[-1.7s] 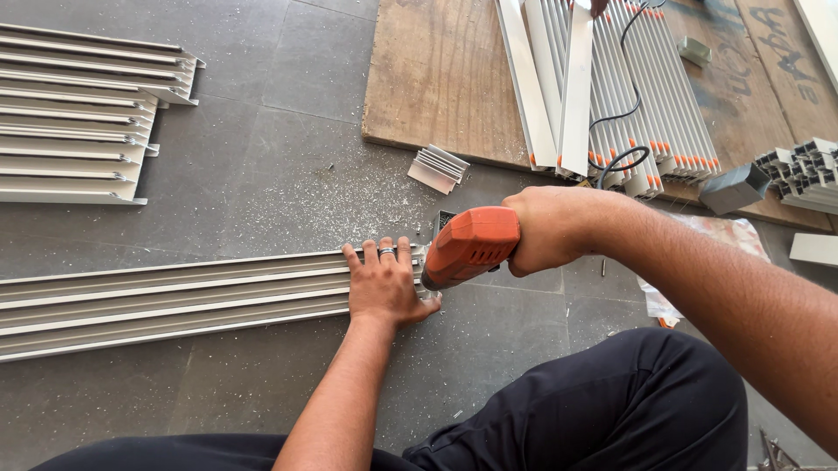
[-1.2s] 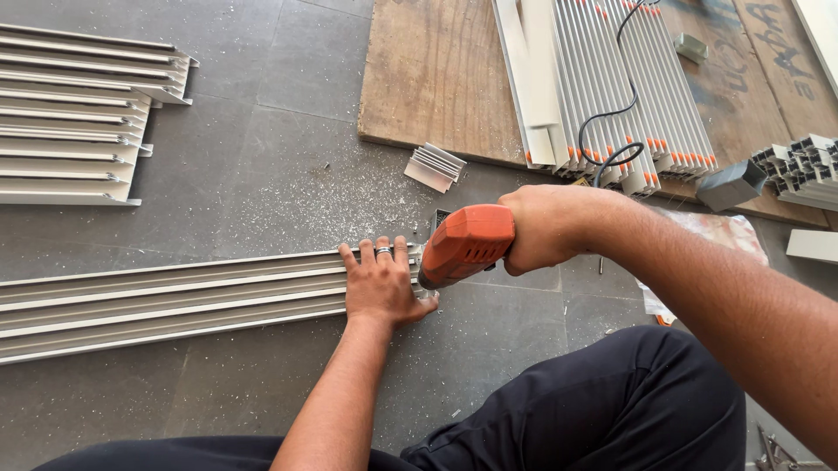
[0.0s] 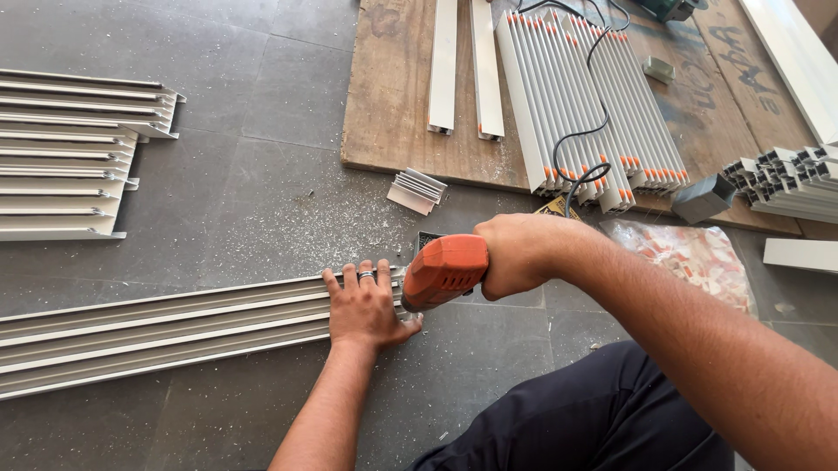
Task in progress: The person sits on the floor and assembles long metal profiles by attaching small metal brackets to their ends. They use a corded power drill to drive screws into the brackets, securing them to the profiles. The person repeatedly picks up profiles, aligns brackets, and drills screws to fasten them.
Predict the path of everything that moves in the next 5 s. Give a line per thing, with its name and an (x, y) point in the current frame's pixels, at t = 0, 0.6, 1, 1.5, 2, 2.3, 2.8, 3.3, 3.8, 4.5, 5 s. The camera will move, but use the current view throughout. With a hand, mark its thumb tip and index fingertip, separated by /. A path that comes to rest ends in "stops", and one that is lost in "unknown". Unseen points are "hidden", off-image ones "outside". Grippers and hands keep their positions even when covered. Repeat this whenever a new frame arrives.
long ribbed aluminium profile: (203, 331) (207, 328) (205, 329) (191, 326) (201, 336) (199, 332) (201, 330) (200, 328) (195, 330) (195, 328) (186, 325)
right hand: (501, 289)/(500, 279) (499, 293)/(499, 283) (503, 292)/(501, 282) (503, 291)/(503, 284) (500, 296)/(505, 290) (467, 298)/(491, 278) (485, 294)/(474, 269) (484, 293)/(466, 260) (488, 287)/(481, 276) (494, 287)/(492, 271) (483, 282)/(486, 271)

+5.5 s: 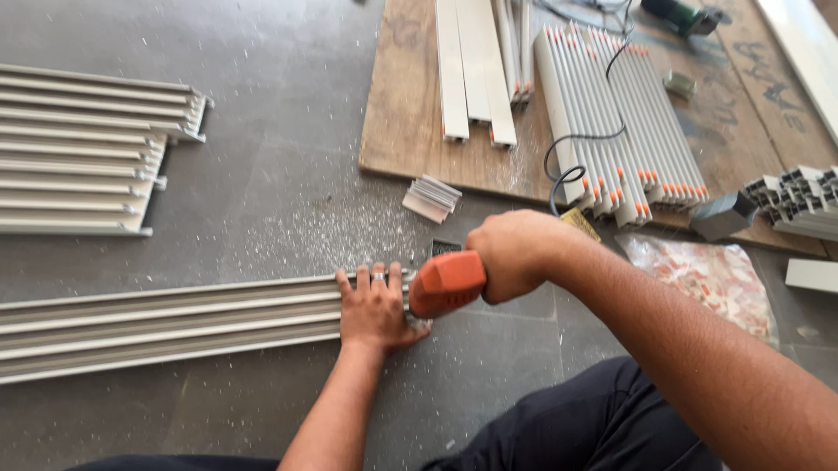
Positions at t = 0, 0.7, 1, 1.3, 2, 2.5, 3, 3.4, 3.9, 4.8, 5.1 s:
orange corded power drill: (448, 283) (534, 265) (512, 264) (508, 266) hidden hidden (525, 281) stops
long ribbed aluminium profile: (207, 322) (212, 326) (157, 335) (60, 347) (87, 288) outside outside (345, 251) (224, 340) (153, 343) (158, 349)
left hand: (425, 332)/(391, 263) (410, 336)/(384, 262) (284, 293)/(218, 266) (157, 304)/(67, 355) (133, 296)/(171, 296) (78, 290)/outside unknown
right hand: (497, 293)/(498, 282) (559, 289)/(560, 259) (538, 270)/(538, 257) (526, 291)/(533, 251) (415, 262)/(406, 216) (426, 298)/(423, 226) (418, 149)/(438, 76) (610, 144)/(603, 130) (481, 306)/(467, 289) (441, 322)/(446, 315) (433, 321)/(427, 305)

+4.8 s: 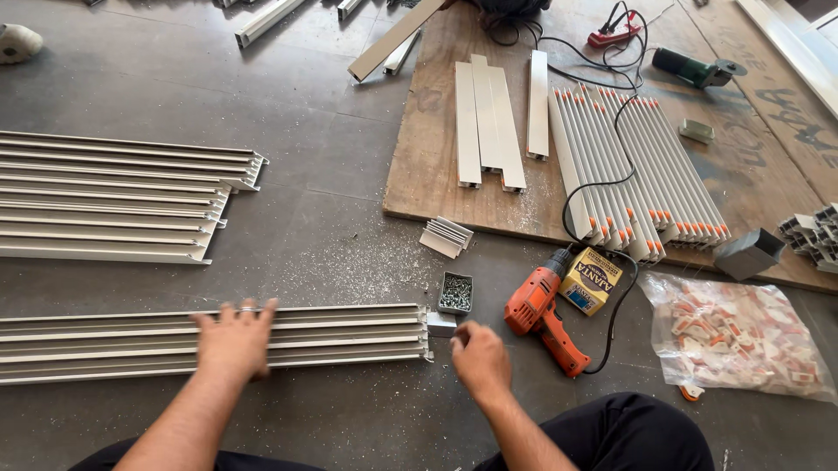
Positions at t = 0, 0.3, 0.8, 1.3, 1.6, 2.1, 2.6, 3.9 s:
long ribbed aluminium profile: (209, 343) (213, 347) (213, 350) (217, 350) (228, 344) (232, 344) stops
left hand: (261, 370)/(271, 298) (296, 376)/(308, 304) (298, 381)/(306, 309) (373, 359)/(357, 300) (392, 355)/(387, 312) (399, 352)/(394, 319) (411, 333)/(398, 325) (408, 331)/(395, 324)
right hand: (452, 339)/(458, 334) (445, 339)/(440, 324) (454, 347)/(446, 335) (424, 328)/(425, 324) (426, 330)/(428, 326) (423, 328)/(423, 324) (422, 331)/(425, 327) (441, 340)/(418, 324)

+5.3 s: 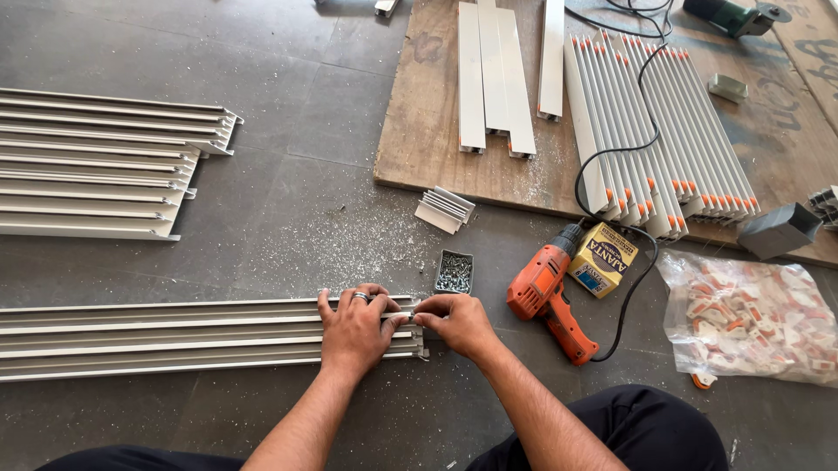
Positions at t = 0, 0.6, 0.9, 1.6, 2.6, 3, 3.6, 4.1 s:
long ribbed aluminium profile: (209, 336) (208, 336) (204, 335) (201, 336) (186, 343) stops
left hand: (404, 320)/(392, 310) (406, 319)/(393, 311) (398, 315)/(393, 309) (385, 317)/(368, 304) (398, 337)/(389, 321) (377, 341)/(384, 335) (380, 356)/(383, 351) (385, 359)/(374, 350)
right hand: (418, 318)/(418, 310) (421, 318)/(424, 313) (417, 317)/(421, 314) (405, 318)/(413, 312) (429, 329)/(428, 319) (418, 345)/(420, 336) (414, 369)/(414, 350) (416, 368)/(416, 351)

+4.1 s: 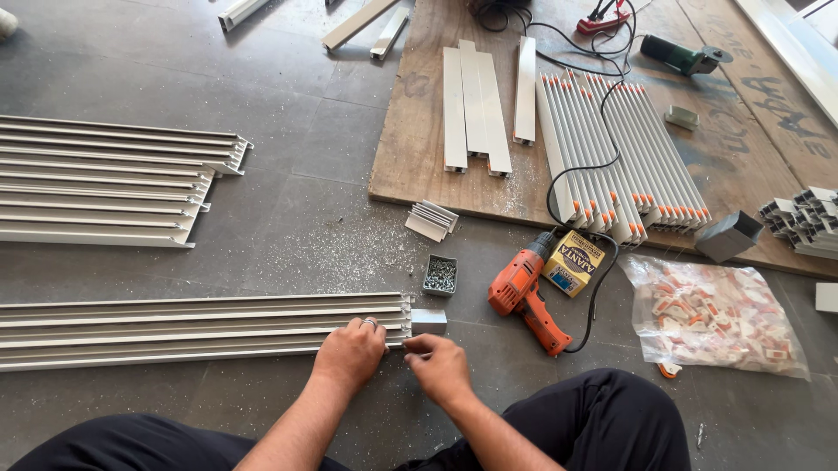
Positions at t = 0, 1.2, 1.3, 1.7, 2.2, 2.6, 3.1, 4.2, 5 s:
long ribbed aluminium profile: (204, 330) (168, 324) (165, 324) (166, 328) (124, 328) (95, 321) (97, 314) (198, 303) (209, 321)
small L-shaped metal bracket: hidden hidden hidden hidden hidden hidden hidden (442, 206) (460, 342)
left hand: (382, 348)/(371, 340) (360, 339)/(356, 331) (361, 342)/(341, 333) (251, 353)/(226, 326) (280, 391)/(252, 328) (214, 370)/(210, 323) (176, 349)/(140, 304) (337, 340)/(324, 265) (316, 351)/(321, 281)
right hand: (411, 356)/(410, 341) (395, 338)/(382, 333) (395, 339)/(385, 333) (370, 346)/(381, 309) (320, 345)/(327, 308) (255, 350)/(257, 302) (182, 353)/(164, 300) (446, 229)/(456, 220) (457, 328)/(448, 317)

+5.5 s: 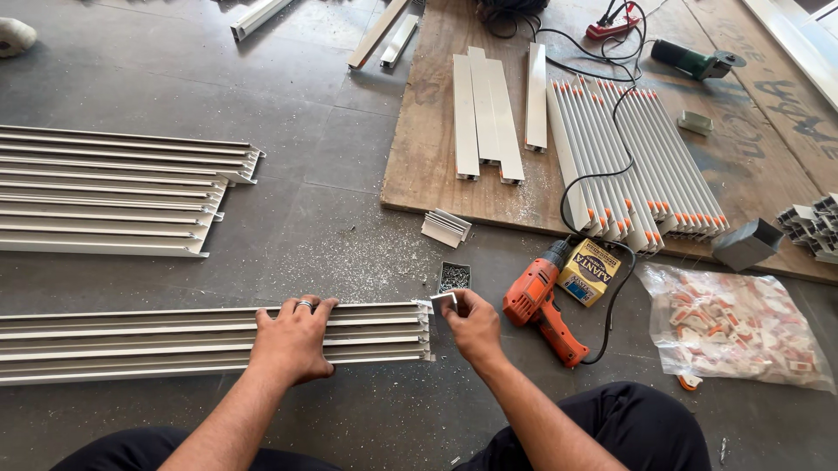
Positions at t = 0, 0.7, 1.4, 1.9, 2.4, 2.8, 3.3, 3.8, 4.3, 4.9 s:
long ribbed aluminium profile: (213, 340) (218, 344) (214, 341) (226, 336) (230, 328) (237, 327) (236, 329) (240, 330) (240, 329) (247, 327)
small L-shaped metal bracket: (444, 301) (456, 345) (446, 337) (441, 325) (426, 318) (422, 314) (423, 320) stops
left hand: (325, 373)/(330, 299) (327, 371)/(333, 300) (339, 373)/(338, 295) (338, 366)/(341, 295) (339, 359)/(338, 288) (430, 352)/(417, 279) (426, 355)/(418, 293) (420, 358)/(415, 281) (413, 352)/(411, 285) (436, 352)/(421, 291)
right hand: (447, 308)/(445, 299) (458, 337)/(467, 315) (457, 337)/(462, 331) (445, 332)/(455, 332) (432, 324)/(434, 320) (441, 324)/(434, 307) (444, 330)/(435, 316) (447, 324)/(440, 307) (440, 334)/(431, 319) (481, 273)/(481, 266)

